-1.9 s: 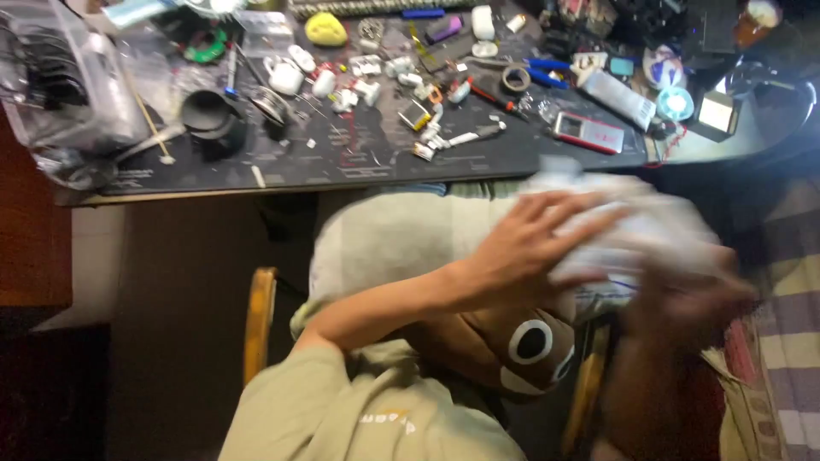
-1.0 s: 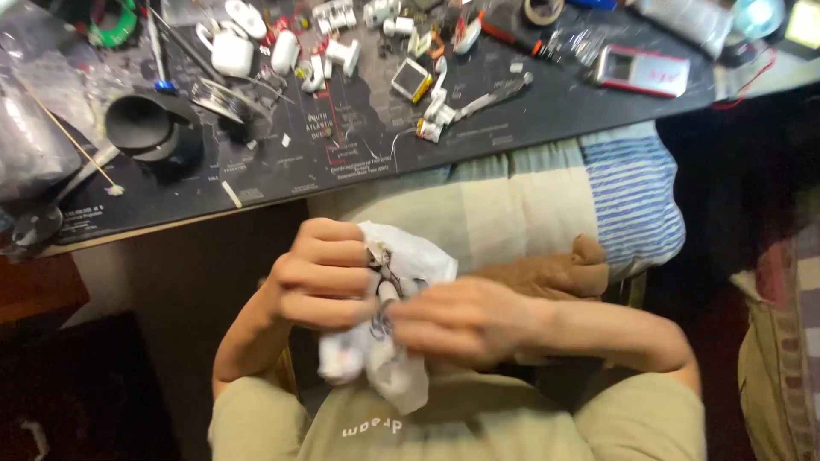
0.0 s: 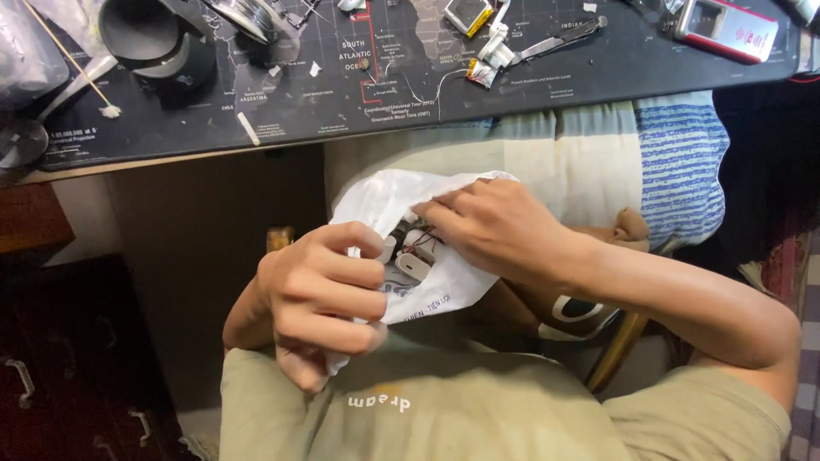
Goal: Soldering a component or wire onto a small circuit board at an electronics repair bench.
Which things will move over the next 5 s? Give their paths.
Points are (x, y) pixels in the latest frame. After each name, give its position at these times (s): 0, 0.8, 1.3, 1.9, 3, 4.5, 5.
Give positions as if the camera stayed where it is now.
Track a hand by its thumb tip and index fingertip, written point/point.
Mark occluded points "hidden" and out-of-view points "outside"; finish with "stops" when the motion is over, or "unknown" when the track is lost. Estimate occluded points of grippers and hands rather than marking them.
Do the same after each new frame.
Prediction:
white plastic bag of electronic parts: (413, 250) (408, 260) (411, 250) (426, 271) (480, 279) (467, 281) (484, 286)
long blue circuit board: hidden hidden hidden (421, 255) (506, 182) (471, 192) (482, 216)
left hand: (315, 377)/(354, 331) (307, 366)/(345, 346) (322, 391)/(354, 353) (321, 400)/(362, 352) (467, 202)/(461, 204) (427, 176)/(427, 194) (441, 229)/(445, 210)
right hand: (449, 218)/(437, 214) (429, 260)/(410, 243) (416, 244)/(429, 241) (462, 276)/(441, 270) (547, 185)/(552, 187) (520, 207)/(510, 176) (536, 217)/(516, 182)

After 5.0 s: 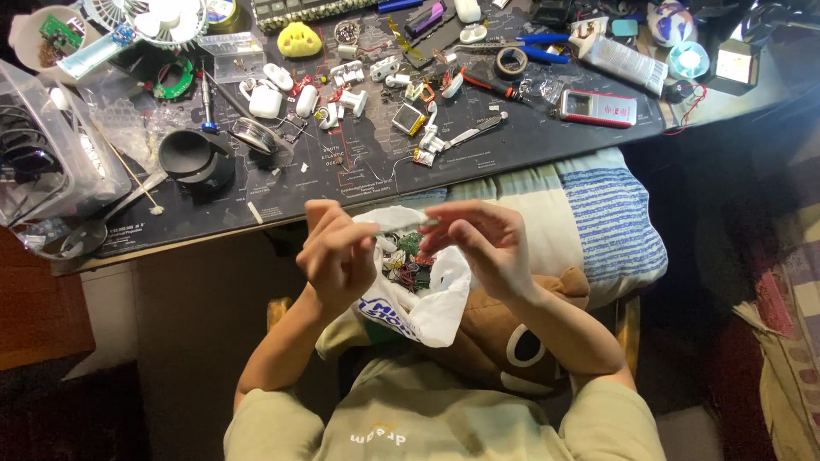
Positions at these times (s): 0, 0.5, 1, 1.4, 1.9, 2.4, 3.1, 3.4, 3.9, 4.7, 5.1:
white plastic bag of electronic parts: (413, 279) (411, 281) (408, 273) (408, 252) (407, 239) (408, 239) (403, 237) (404, 241) (404, 252) (407, 257) (385, 260)
long blue circuit board: (405, 227) (414, 242) (413, 216) (410, 178) (410, 176) (412, 179) (406, 184) (409, 186) (417, 188) (408, 235) hidden
left hand: (371, 234)/(377, 225) (386, 258)/(387, 238) (389, 243)/(390, 207) (386, 195)/(387, 175) (384, 184)/(388, 169) (384, 185)/(390, 167) (383, 188)/(391, 169) (381, 185)/(395, 176) (396, 186)/(401, 188) (383, 238)/(382, 234) (294, 247)/(318, 219)
right hand: (446, 224)/(431, 204) (442, 241)/(439, 202) (439, 224)/(440, 189) (435, 190)/(437, 160) (434, 187)/(436, 158) (433, 196)/(438, 159) (432, 198)/(432, 178) (434, 196)/(435, 183) (435, 193)/(442, 186) (425, 249)/(422, 225) (403, 265)/(397, 256)

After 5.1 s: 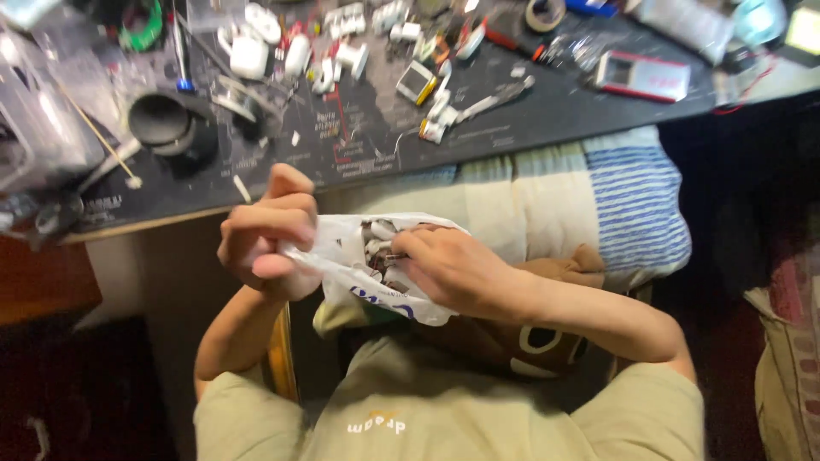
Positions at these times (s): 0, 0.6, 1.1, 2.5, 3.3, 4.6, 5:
white plastic bag of electronic parts: (382, 266) (418, 57) (382, 33) (394, 45) (392, 26) (396, 32) (401, 39)
left hand: (272, 276)/(304, 230) (303, 135)/(323, 72) (348, 96)/(293, 79) (380, 145)/(354, 112) (370, 143)/(364, 99) (354, 140)/(334, 122) (366, 149)/(336, 128)
right hand: (403, 262)/(397, 252) (450, 134)/(410, 7) (432, 98)/(399, 9) (417, 60)/(385, 35) (418, 36)/(416, 40) (424, 34)/(419, 50) (379, 80)/(381, 59)

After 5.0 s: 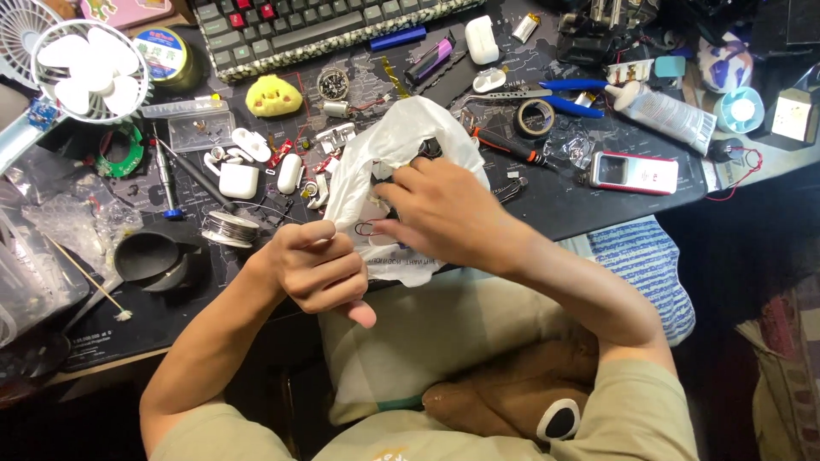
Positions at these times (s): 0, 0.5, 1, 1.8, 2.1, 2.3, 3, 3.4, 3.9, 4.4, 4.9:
white plastic bag of electronic parts: (404, 186) (404, 188) (398, 166) (409, 176) (407, 176) (406, 177) (411, 177) (408, 170) (403, 171) (404, 168) (408, 174)
left hand: (380, 319)/(344, 282) (379, 322)/(351, 271) (384, 254)/(343, 225) (385, 277)/(338, 248) (386, 291)/(339, 255) (386, 296)/(339, 259) (390, 291)/(347, 257) (393, 286)/(346, 245) (389, 206)/(387, 186) (389, 196)/(385, 190) (400, 255)/(382, 230)
right hand: (382, 217)/(382, 198) (428, 229)/(428, 216) (385, 217)/(346, 164) (360, 196)/(367, 186) (391, 203)/(382, 194) (413, 203)/(404, 191) (396, 191)/(396, 166) (435, 141)/(428, 137) (433, 147)/(413, 142) (426, 166)/(408, 157) (458, 219)/(421, 183)

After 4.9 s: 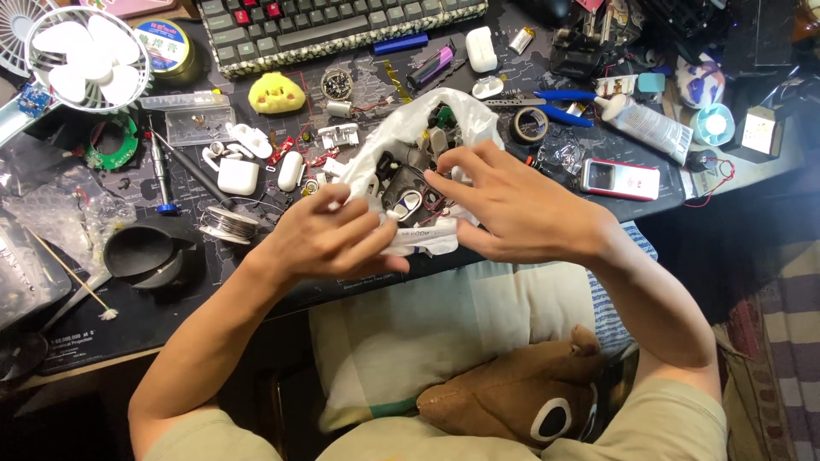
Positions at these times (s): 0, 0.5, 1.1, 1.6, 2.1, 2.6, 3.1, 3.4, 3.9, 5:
white plastic bag of electronic parts: (416, 173) (427, 171) (433, 179) (444, 188) (431, 183) (435, 186) (440, 198) (440, 198) (440, 198) (506, 257)
small circuit board with red wires: hidden hidden hidden hidden hidden (455, 141) (449, 164) (446, 165) (441, 169) (351, 136)
left hand: (408, 251)/(389, 228) (424, 269)/(408, 231) (428, 266)/(411, 205) (431, 271)/(416, 215) (427, 281)/(401, 229) (413, 236)/(412, 199) (432, 167)/(443, 158) (437, 176)/(441, 168) (434, 178)/(432, 175) (343, 144)/(342, 141)
right hand: (462, 219)/(426, 183) (431, 148)/(443, 121) (470, 189)/(460, 161) (477, 212)/(482, 184) (446, 144)/(456, 137) (465, 138)/(459, 154) (465, 154)/(462, 171) (456, 155)/(451, 170) (451, 162)/(442, 170) (530, 188)/(534, 179)

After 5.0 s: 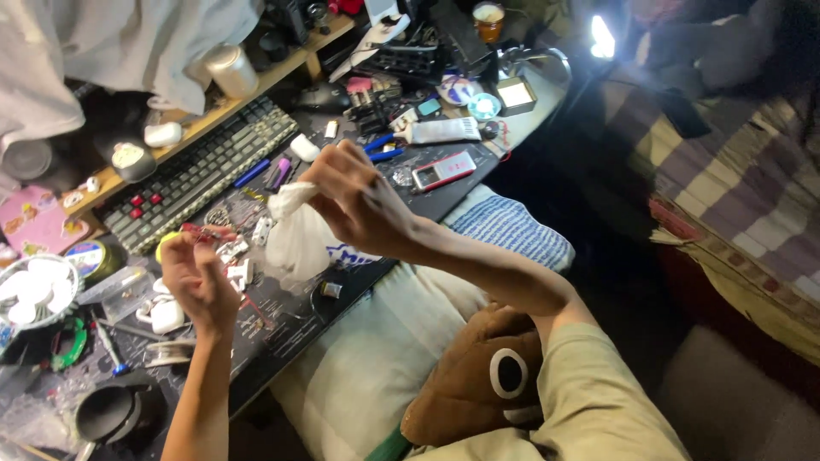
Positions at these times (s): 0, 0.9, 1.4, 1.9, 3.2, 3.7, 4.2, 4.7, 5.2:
white plastic bag of electronic parts: (307, 241) (808, 181) hidden hidden hidden hidden hidden hidden hidden
small circuit board with red wires: (209, 233) (225, 226) (255, 231) (265, 232) (297, 225) (310, 237) (318, 236) stops
black soldering iron: hidden hidden hidden hidden (490, 103) (323, 180) (332, 192) (333, 196) (340, 194)
left hand: (203, 240)/(206, 240) (226, 241)/(222, 232) (253, 237)/(252, 236) (261, 227)/(259, 227) (292, 231)/(291, 229) (310, 243)/(310, 247) (324, 242)/(325, 244) (326, 245)/(325, 244) (317, 238)/(314, 226)
right hand: (300, 195)/(304, 190) outside unknown

